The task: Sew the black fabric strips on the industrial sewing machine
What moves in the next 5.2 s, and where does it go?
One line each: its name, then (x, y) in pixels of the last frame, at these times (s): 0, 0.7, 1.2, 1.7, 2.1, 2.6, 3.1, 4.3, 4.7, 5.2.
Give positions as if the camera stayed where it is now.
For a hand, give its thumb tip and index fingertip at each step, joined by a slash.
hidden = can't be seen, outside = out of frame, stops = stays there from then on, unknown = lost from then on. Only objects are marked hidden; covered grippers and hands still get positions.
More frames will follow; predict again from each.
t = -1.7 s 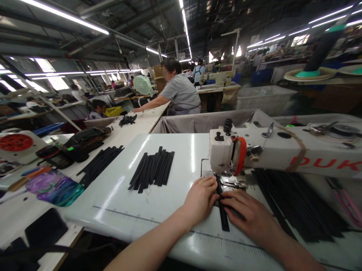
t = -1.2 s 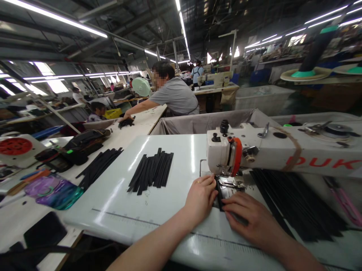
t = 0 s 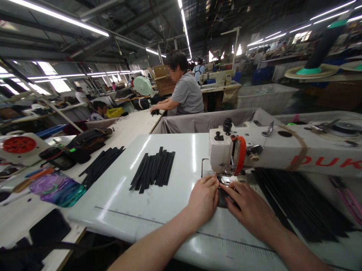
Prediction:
black fabric strip: (219, 181) (219, 180) (206, 161) (173, 165) stops
black fabric strip: hidden hidden (260, 199) (216, 217) (216, 213) (222, 211) (223, 214) (219, 182) stops
left hand: (217, 190)/(223, 183) (220, 186)/(222, 191) (211, 174)/(211, 177) (217, 191)/(222, 187) (216, 188)/(218, 189) (220, 191)/(222, 189) (218, 188)/(222, 188) (217, 186)/(223, 188) (220, 185)/(223, 189) (215, 183)/(219, 186)
right hand: (228, 198)/(220, 186) (229, 197)/(221, 189) (262, 198)/(262, 197) (227, 209)/(214, 204) (230, 209)/(216, 201) (229, 206)/(219, 197) (229, 204)/(219, 196) (233, 197)/(220, 190) stops

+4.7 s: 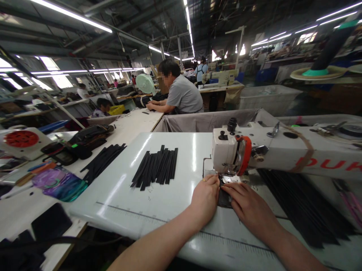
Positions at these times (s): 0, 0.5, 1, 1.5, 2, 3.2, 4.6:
black fabric strip: (221, 181) (220, 180) (208, 169) (224, 205) (224, 202) (221, 182) (220, 179)
left hand: (221, 185)/(225, 189) (216, 183)/(220, 185) (208, 171)/(205, 175) (219, 194)/(224, 191) (221, 192)/(224, 194) (220, 189)/(225, 186) (222, 187)/(225, 184)
right hand: (234, 197)/(221, 189) (235, 198)/(222, 190) (234, 197)/(222, 189) (230, 203)/(224, 201) (231, 204)/(224, 198) (229, 196)/(222, 190) (229, 197)/(221, 187)

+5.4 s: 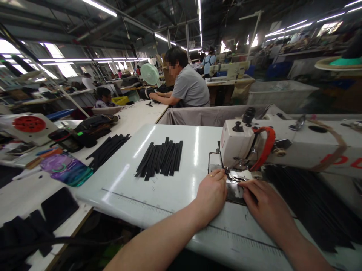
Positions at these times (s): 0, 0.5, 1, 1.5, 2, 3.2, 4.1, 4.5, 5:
black fabric strip: (226, 173) (227, 171) (213, 153) (183, 156) stops
black fabric strip: hidden hidden (294, 200) (239, 213) (228, 212) (232, 206) (227, 181) (228, 177) (219, 165)
left hand: (228, 184)/(230, 181) (226, 185)/(231, 181) (216, 165)/(217, 170) (233, 186)/(230, 178) (225, 186)/(226, 187) (225, 181)/(229, 178) (224, 182)/(231, 183) (227, 180)/(231, 182) (219, 170)/(223, 172)
right hand: (245, 190)/(240, 188) (247, 191)/(239, 189) (303, 194)/(293, 181) (246, 210)/(225, 199) (245, 205)/(224, 197) (241, 199)/(227, 191) (244, 196)/(229, 188) (243, 192)/(229, 183) (244, 194)/(232, 187)

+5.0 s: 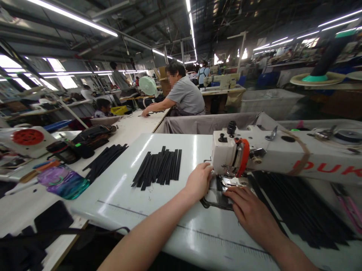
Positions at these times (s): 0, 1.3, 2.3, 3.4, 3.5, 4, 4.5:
black fabric strip: (213, 172) (223, 206) (220, 189) (220, 182) stops
left hand: (212, 177)/(217, 179) (220, 191)/(224, 191) (218, 188)/(223, 188) (219, 189)/(222, 184) stops
right hand: (236, 200)/(225, 194) (231, 204)/(222, 196) (231, 206)/(224, 205) (229, 198)/(221, 187) (229, 198)/(221, 187) (229, 198)/(222, 189) (233, 197)/(227, 192)

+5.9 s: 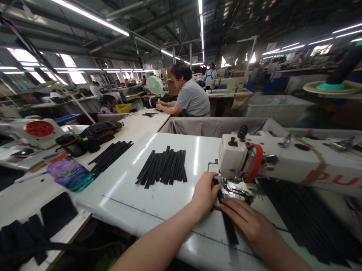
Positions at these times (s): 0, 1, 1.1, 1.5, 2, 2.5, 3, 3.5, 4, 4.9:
black fabric strip: (225, 212) (227, 209) (227, 209) (227, 205) (225, 192) (225, 187) (225, 186) (226, 186) (218, 176) (229, 221)
left hand: (217, 184)/(218, 176) (224, 189)/(226, 194) (224, 188)/(226, 195) (224, 188)/(227, 193) (223, 189)/(227, 193) (225, 191)/(228, 197) (225, 191)/(228, 195) (225, 190)/(227, 195) (219, 181)/(223, 183) (225, 204)/(228, 197)
right hand: (237, 217)/(221, 208) (236, 212)/(225, 202) (235, 211)/(225, 202) (237, 208)/(226, 200) (240, 209)/(228, 206) (238, 204)/(226, 192) (238, 203)/(227, 192) (239, 203)/(226, 193) (240, 204)/(227, 193) (235, 212)/(227, 205)

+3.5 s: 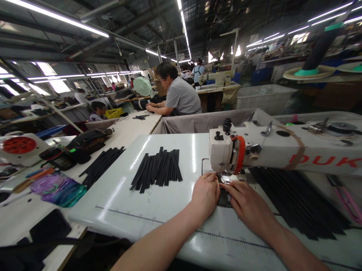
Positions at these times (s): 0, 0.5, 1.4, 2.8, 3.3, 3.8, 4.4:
black fabric strip: (219, 179) (212, 171) (225, 213) (225, 213) (221, 194) (219, 181) (219, 181)
left hand: (219, 184)/(222, 188) (213, 175)/(217, 177) (220, 197)/(223, 190) (219, 196)/(224, 188) (219, 191)/(224, 187) (219, 192)/(223, 194) (218, 188)/(222, 192)
right hand: (234, 195)/(221, 186) (234, 195)/(222, 186) (229, 204)/(222, 198) (229, 202)/(221, 200) (235, 210)/(227, 215) (234, 195)/(222, 191) (233, 195)/(221, 188)

